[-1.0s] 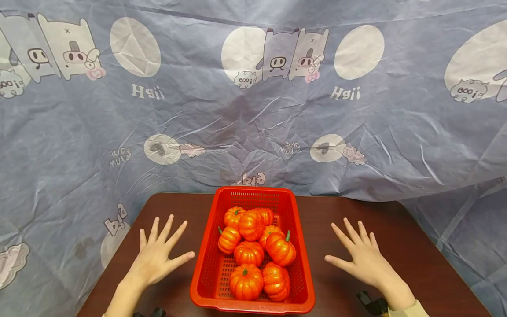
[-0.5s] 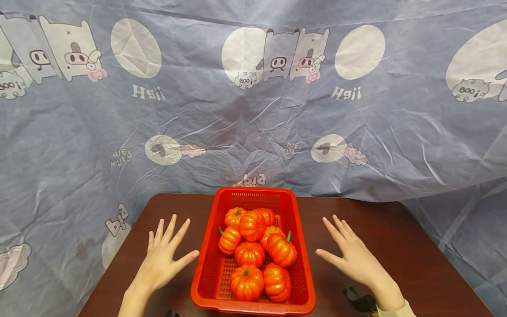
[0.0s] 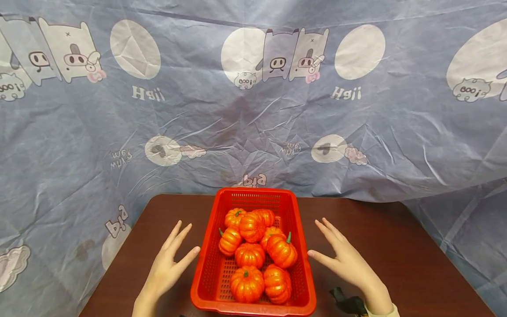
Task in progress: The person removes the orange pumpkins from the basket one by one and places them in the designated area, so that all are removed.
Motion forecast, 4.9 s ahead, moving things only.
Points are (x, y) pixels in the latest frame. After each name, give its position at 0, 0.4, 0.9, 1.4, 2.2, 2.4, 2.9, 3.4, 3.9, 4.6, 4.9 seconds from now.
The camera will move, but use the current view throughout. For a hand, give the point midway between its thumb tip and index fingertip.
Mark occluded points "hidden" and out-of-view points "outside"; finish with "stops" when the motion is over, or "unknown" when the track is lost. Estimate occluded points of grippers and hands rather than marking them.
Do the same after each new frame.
orange pumpkin with green stem: (282, 251) (282, 251) (282, 251) (281, 251) (275, 250) (274, 250) (273, 252) (274, 252) (290, 238) (319, 224) (318, 227)
left hand: (200, 237) (201, 240) (208, 244) stops
right hand: (318, 237) (306, 237) (302, 234) (295, 241) (286, 252) (282, 254) (278, 257) (282, 253) (301, 239) (326, 227) (326, 228)

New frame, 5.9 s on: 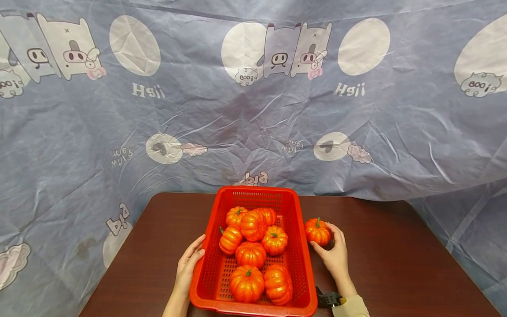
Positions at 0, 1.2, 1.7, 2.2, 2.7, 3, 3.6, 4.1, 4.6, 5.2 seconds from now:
right hand: (324, 234) (339, 227) (340, 212) (318, 189) (282, 191) (275, 194) (261, 209) (259, 215) (258, 222) (263, 215)

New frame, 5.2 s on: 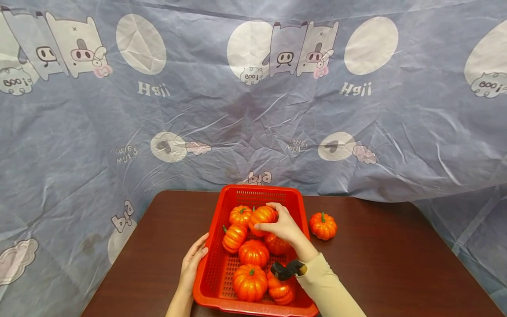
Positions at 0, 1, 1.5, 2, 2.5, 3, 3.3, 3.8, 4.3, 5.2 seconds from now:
orange pumpkin with green stem: (263, 221) (287, 206) (307, 205) (323, 208) (342, 215) (352, 220) (354, 225) (354, 230) stops
right hand: (267, 215) (296, 204) (319, 204) (336, 210) (355, 218) (364, 224) (365, 227) (366, 232) stops

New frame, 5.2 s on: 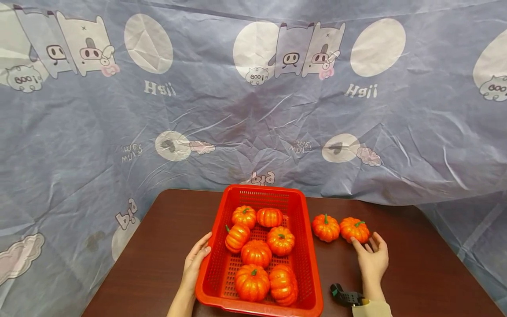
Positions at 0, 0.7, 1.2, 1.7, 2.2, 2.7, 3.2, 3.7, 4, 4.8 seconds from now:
orange pumpkin with green stem: (269, 217) (269, 217) (269, 217) (269, 217) (269, 217) (269, 217) (269, 218) (269, 218) (269, 218) (282, 199)
right hand: (371, 235) (367, 201) (325, 181) (289, 186) (279, 196) (278, 203) (277, 207) (276, 211) (274, 214) (290, 194)

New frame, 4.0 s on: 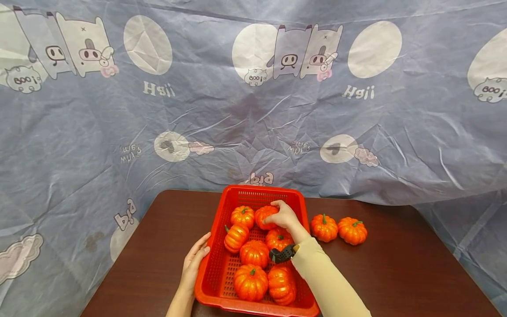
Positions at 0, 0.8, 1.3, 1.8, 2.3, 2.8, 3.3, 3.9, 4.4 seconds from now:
orange pumpkin with green stem: (268, 217) (281, 199) (314, 188) (347, 194) (375, 205) (390, 218) (389, 232) (383, 233) (379, 229)
right hand: (273, 214) (289, 194) (325, 186) (358, 195) (387, 205) (402, 220) (399, 232) (393, 236) (391, 236)

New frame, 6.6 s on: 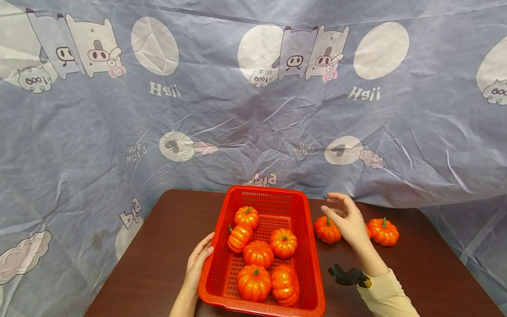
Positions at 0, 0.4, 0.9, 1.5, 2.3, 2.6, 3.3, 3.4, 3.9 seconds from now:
orange pumpkin with short stem: (283, 243) (283, 243) (283, 243) (283, 243) (283, 243) (287, 231) (309, 223) (313, 223) (325, 229)
right hand: (331, 201) (306, 213) (291, 230) (287, 236) (289, 233) (296, 221) (323, 210) (327, 211) (339, 219)

